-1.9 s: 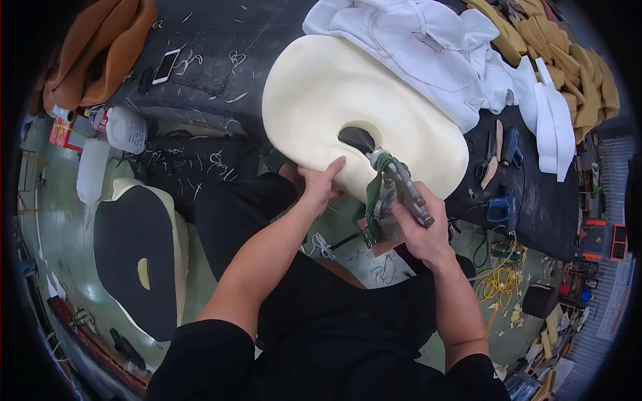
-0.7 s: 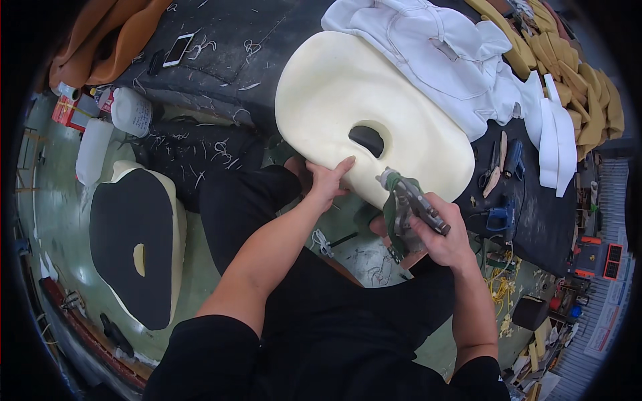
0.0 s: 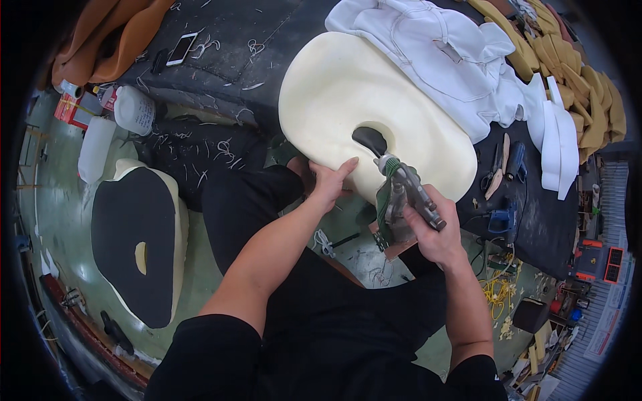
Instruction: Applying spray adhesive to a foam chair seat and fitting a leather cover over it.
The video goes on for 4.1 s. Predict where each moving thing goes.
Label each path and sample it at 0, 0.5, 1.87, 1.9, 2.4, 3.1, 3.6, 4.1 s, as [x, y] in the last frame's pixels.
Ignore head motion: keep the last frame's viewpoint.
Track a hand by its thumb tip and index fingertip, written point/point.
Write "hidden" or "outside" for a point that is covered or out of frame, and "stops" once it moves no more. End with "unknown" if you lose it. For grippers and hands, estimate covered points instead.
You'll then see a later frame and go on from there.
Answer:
adhesive spray gun with green wrap: [404, 194] [402, 201] [422, 197] [422, 200] [410, 200] [401, 198] [417, 216] [427, 215]
right hand: [408, 211]/[410, 204] [407, 214]/[410, 208] [426, 209]/[427, 200] [426, 211]/[427, 202] [414, 213]/[417, 207] [407, 214]/[410, 209] [420, 226]/[423, 221] [429, 227]/[434, 224]

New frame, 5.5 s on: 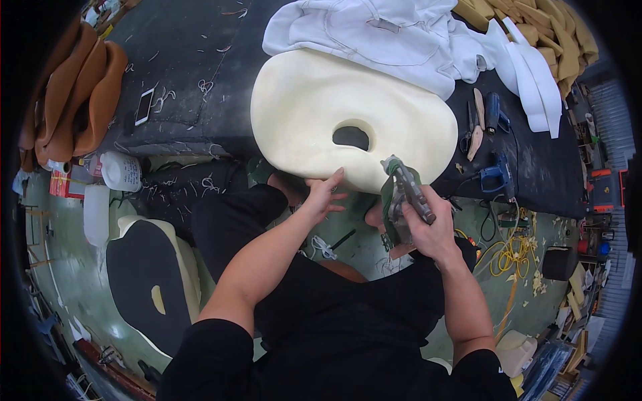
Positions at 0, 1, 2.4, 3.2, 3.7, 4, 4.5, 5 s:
cream foam seat with oval hole: [353, 118] [356, 118] [341, 128] [340, 129] [341, 129] [341, 128] [340, 127] [329, 95]
adhesive spray gun with green wrap: [403, 196] [397, 188] [361, 208] [371, 201] [371, 199] [369, 210] [381, 215] [426, 195]
white stitched seat cover: [361, 38] [361, 38] [361, 38] [361, 38] [361, 38] [361, 38] [345, 39] [295, 19]
left hand: [343, 170]/[321, 175] [302, 149]/[265, 133] [252, 109]/[244, 86] stops
right hand: [406, 206]/[409, 199] [399, 199]/[402, 193] [368, 226]/[369, 216] [376, 216]/[377, 208] [377, 215]/[378, 207] [378, 229]/[379, 222] [389, 233]/[387, 219] [426, 204]/[430, 191]

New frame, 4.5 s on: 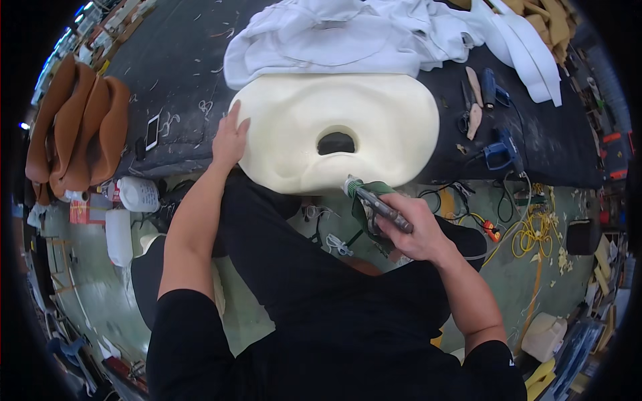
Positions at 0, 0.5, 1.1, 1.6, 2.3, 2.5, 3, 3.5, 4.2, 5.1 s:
cream foam seat with oval hole: [335, 126] [320, 98] [319, 100] [320, 99] [321, 99] [320, 99] [320, 100] [319, 99] hidden [323, 95]
adhesive spray gun with green wrap: [373, 205] [419, 180] [390, 138] [390, 134] [382, 132] [391, 141] [384, 137] [391, 150] [397, 155] [411, 165]
white stitched seat cover: [321, 43] [275, 33] [270, 37] stops
left hand: [247, 122]/[237, 103] [248, 119]/[227, 107] [237, 104]/[224, 104] stops
right hand: [383, 221]/[380, 208] [420, 189]/[423, 176] [390, 142]/[395, 138] [389, 140]/[394, 132] [380, 138]/[387, 134] [389, 146]/[396, 144] [382, 143]/[390, 140] [390, 154]/[396, 151] [395, 162]/[402, 159] [409, 171]/[414, 164]

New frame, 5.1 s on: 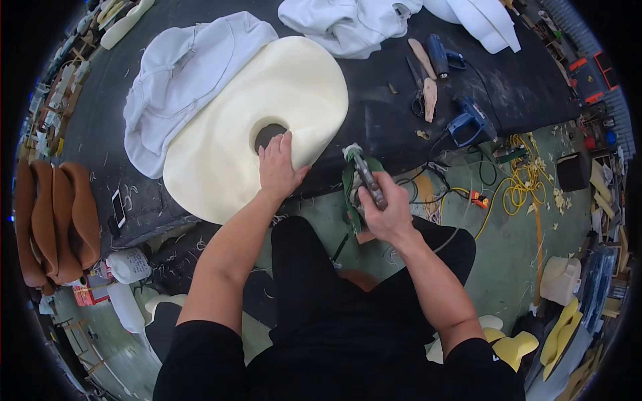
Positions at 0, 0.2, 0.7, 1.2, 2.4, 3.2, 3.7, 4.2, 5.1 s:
cream foam seat with oval hole: [257, 127] [259, 127] [259, 128] hidden hidden [273, 135] stops
adhesive spray gun with green wrap: [363, 182] [360, 177] [353, 172] [361, 178] [361, 181] [367, 169] [358, 158] [367, 171] [347, 157]
right hand: [363, 189]/[367, 179] [360, 186]/[366, 177] [353, 183]/[361, 174] [358, 186]/[367, 179] [361, 185]/[367, 181] [365, 173]/[371, 169] [358, 165]/[365, 160] [365, 175]/[372, 172] [347, 167]/[355, 158]

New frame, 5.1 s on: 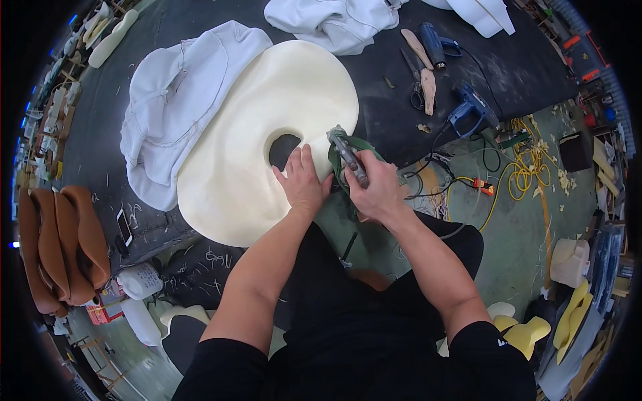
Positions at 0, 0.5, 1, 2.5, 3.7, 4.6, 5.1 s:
cream foam seat with oval hole: [268, 141] [267, 141] [267, 142] [255, 155] [242, 168] stops
adhesive spray gun with green wrap: [347, 160] [349, 161] [356, 165] [372, 182] [364, 194] [341, 197] [336, 194]
left hand: [329, 177]/[304, 146] [329, 178]/[304, 146] [328, 177]/[304, 146] [306, 200]/[287, 166] [283, 222]/[266, 188] stops
right hand: [348, 171]/[356, 161] [350, 174]/[356, 161] [355, 175]/[362, 166] [375, 187]/[379, 181] [367, 198]/[367, 189] [343, 202]/[346, 193] [339, 199]/[339, 189]

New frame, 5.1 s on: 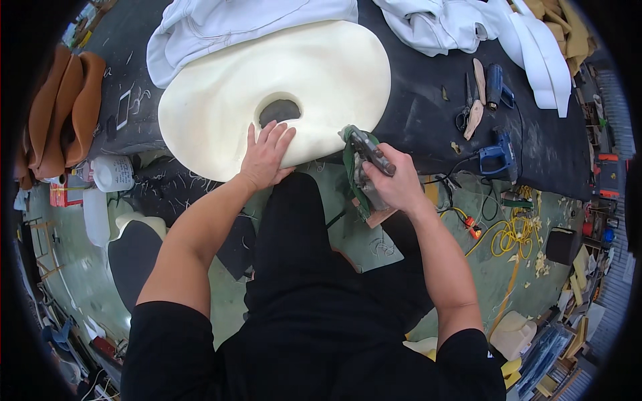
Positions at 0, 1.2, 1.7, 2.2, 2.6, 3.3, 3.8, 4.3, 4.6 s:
cream foam seat with oval hole: [274, 98] [275, 96] [274, 96] [274, 96] [275, 97] [288, 98] stops
adhesive spray gun with green wrap: [364, 160] [375, 188] [372, 188] [366, 180] [371, 180] [385, 188] [375, 176] [371, 178] [370, 173]
right hand: [366, 166]/[368, 158] [379, 196]/[384, 189] [375, 196]/[380, 190] [367, 188]/[371, 180] [370, 188]/[376, 182] [384, 194]/[390, 189] [375, 183]/[380, 179] [370, 187]/[375, 180] [371, 178]/[378, 174]

